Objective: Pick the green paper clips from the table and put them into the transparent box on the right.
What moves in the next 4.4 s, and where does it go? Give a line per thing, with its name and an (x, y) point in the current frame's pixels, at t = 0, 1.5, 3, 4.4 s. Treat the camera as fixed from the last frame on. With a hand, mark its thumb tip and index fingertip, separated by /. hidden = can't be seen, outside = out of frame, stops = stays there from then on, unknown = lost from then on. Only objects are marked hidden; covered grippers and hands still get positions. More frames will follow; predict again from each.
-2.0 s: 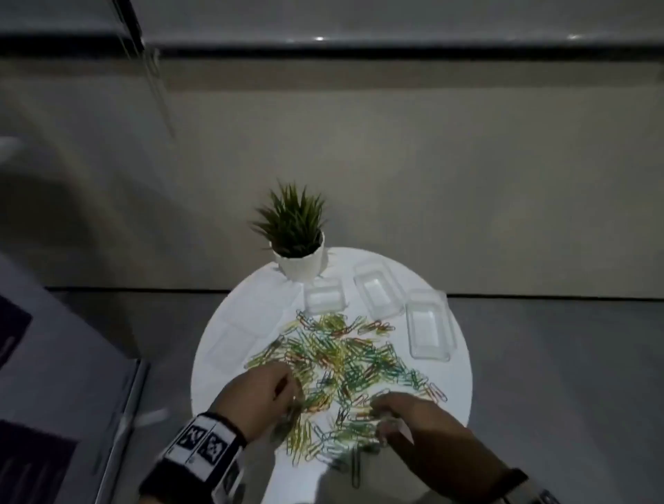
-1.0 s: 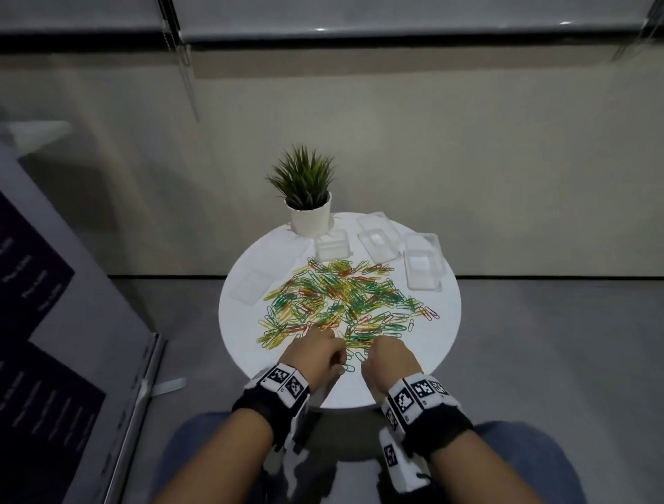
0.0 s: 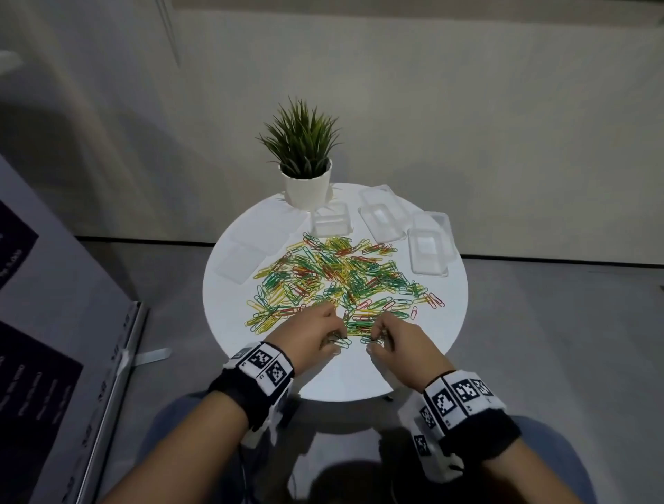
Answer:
left hand: (343, 345)/(348, 333) (305, 317)/(313, 316) (275, 304)/(283, 295) (279, 309)/(277, 315)
right hand: (370, 341)/(376, 338) (378, 332)/(383, 334) (341, 301)/(339, 314) (331, 337)/(311, 321)

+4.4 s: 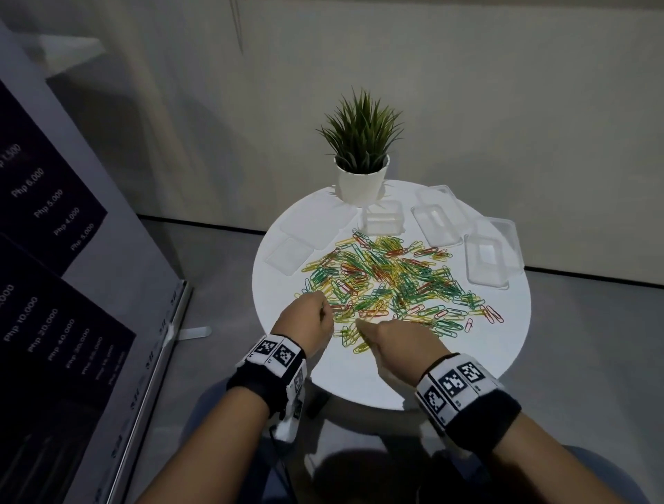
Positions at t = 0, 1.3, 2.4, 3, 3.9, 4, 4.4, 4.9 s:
bunch of green paper clips: hidden (306, 299) hidden hidden hidden hidden (412, 305) (409, 300)
left hand: (327, 305)/(324, 311) (322, 297)/(322, 302) (333, 312)/(332, 326) (341, 326)/(340, 335) (367, 302)/(379, 293) (379, 300)/(395, 300) (449, 305)/(442, 308) (444, 298)/(443, 305)
right hand: (378, 340)/(358, 321) (359, 311)/(370, 317) (401, 309)/(384, 317) (370, 303)/(389, 306) (443, 290)/(455, 308) (451, 292)/(462, 310) (454, 292)/(463, 307) (447, 290)/(449, 305)

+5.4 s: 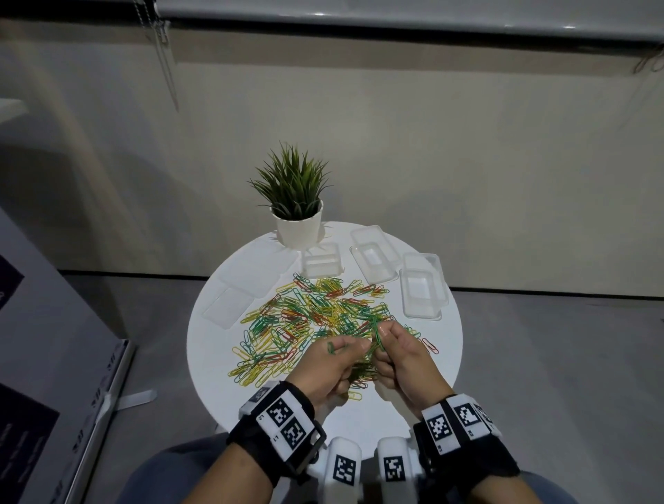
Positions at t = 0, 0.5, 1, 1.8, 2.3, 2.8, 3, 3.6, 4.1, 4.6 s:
bunch of green paper clips: (375, 337) (382, 345) (372, 349) (371, 350) hidden hidden hidden (390, 360) (382, 381) hidden
bunch of green paper clips: (334, 348) (341, 350) (327, 338) (304, 320) (300, 334) (296, 348) (294, 353) (293, 343) (292, 336) (314, 321)
left hand: (367, 342)/(370, 349) (366, 338)/(364, 353) (355, 318)/(346, 320) (330, 308)/(321, 327) (320, 342)/(313, 344) (321, 350)/(316, 364) (303, 340)/(299, 346) (337, 357)/(329, 357) (311, 335)/(312, 344) (296, 344)/(292, 359)
right hand: (376, 323)/(380, 340) (383, 325)/(379, 339) (369, 325)/(355, 325) (359, 321)/(361, 338) (410, 329)/(393, 330) (363, 354)/(358, 361) (346, 372)/(351, 371) (385, 348)/(390, 356) (362, 351)/(351, 356) (333, 388)/(346, 390)

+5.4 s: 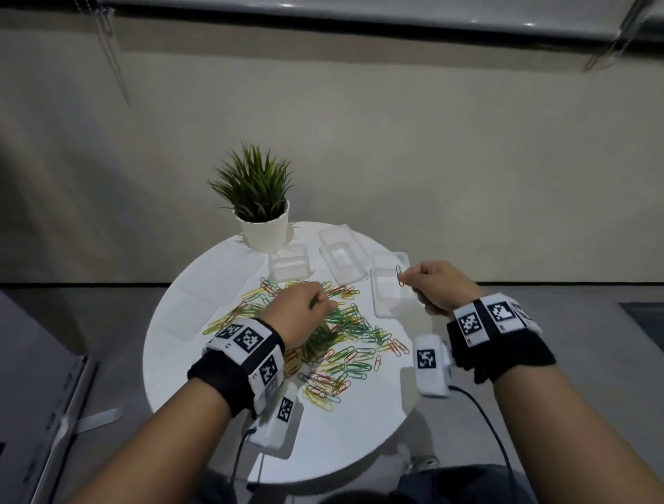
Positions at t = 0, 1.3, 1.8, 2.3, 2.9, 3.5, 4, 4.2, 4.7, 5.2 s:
bunch of green paper clips: hidden hidden hidden hidden hidden (356, 367) (369, 359) (372, 367) hidden hidden
left hand: (336, 297)/(321, 311) (395, 271)/(387, 271) (325, 342)/(328, 345) (297, 372)/(299, 376) (277, 375)/(281, 375) (267, 378)/(271, 380) (278, 351)/(285, 349) (294, 344)/(292, 355) (322, 377)/(324, 372) (312, 375)/(316, 369)

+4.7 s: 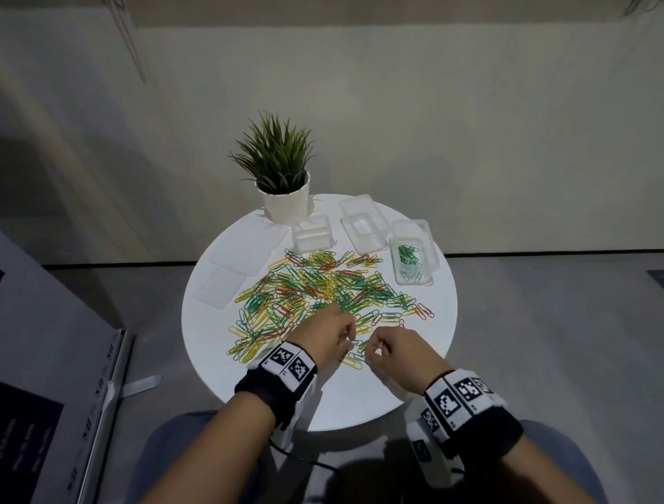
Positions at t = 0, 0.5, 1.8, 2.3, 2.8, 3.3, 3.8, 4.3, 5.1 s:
left hand: (351, 339)/(352, 335) (341, 338)/(344, 332) (311, 301)/(320, 304) (351, 326)/(352, 330) (371, 312)/(367, 314) (358, 327)/(349, 326) (348, 327)/(343, 327) (341, 308)/(334, 314) (342, 326)/(339, 326)
right hand: (372, 348)/(370, 355) (364, 346)/(375, 353) (398, 306)/(404, 313) (407, 305)/(394, 311) (391, 309)/(393, 317) (427, 293)/(419, 299) (413, 296)/(402, 295) (388, 307)/(389, 305) (398, 285)/(400, 294)

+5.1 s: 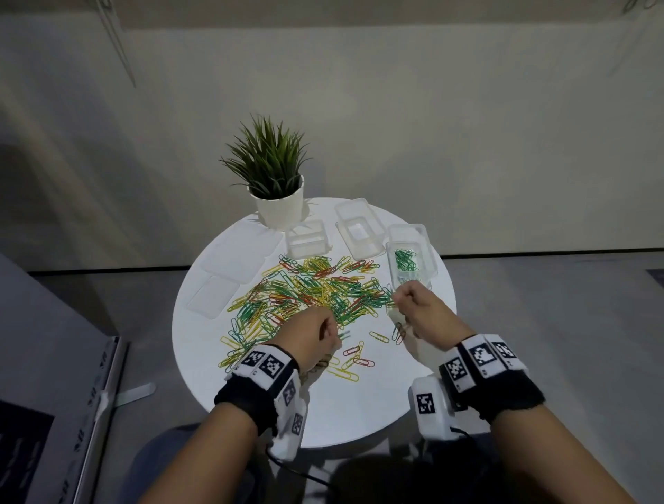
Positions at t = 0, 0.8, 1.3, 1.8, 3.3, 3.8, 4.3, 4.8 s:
bunch of green paper clips: hidden hidden (372, 332) (369, 308) (390, 320) (379, 314) (369, 308) (359, 303)
bunch of green paper clips: hidden hidden (310, 315) (327, 323) (279, 313) (285, 310) (290, 308) (294, 307)
left hand: (338, 335)/(334, 336) (334, 303)/(342, 311) (328, 318)/(320, 314) (339, 331)/(337, 333) (286, 295)/(284, 303) (306, 316)/(310, 328) (298, 297)/(275, 319) (306, 311)/(303, 316)
right hand: (395, 292)/(397, 302) (366, 314)/(353, 310) (370, 330)/(366, 328) (371, 306)/(371, 313) (371, 291)/(381, 314) (347, 303)/(342, 309) (338, 322)/(343, 329) (360, 302)/(371, 312)

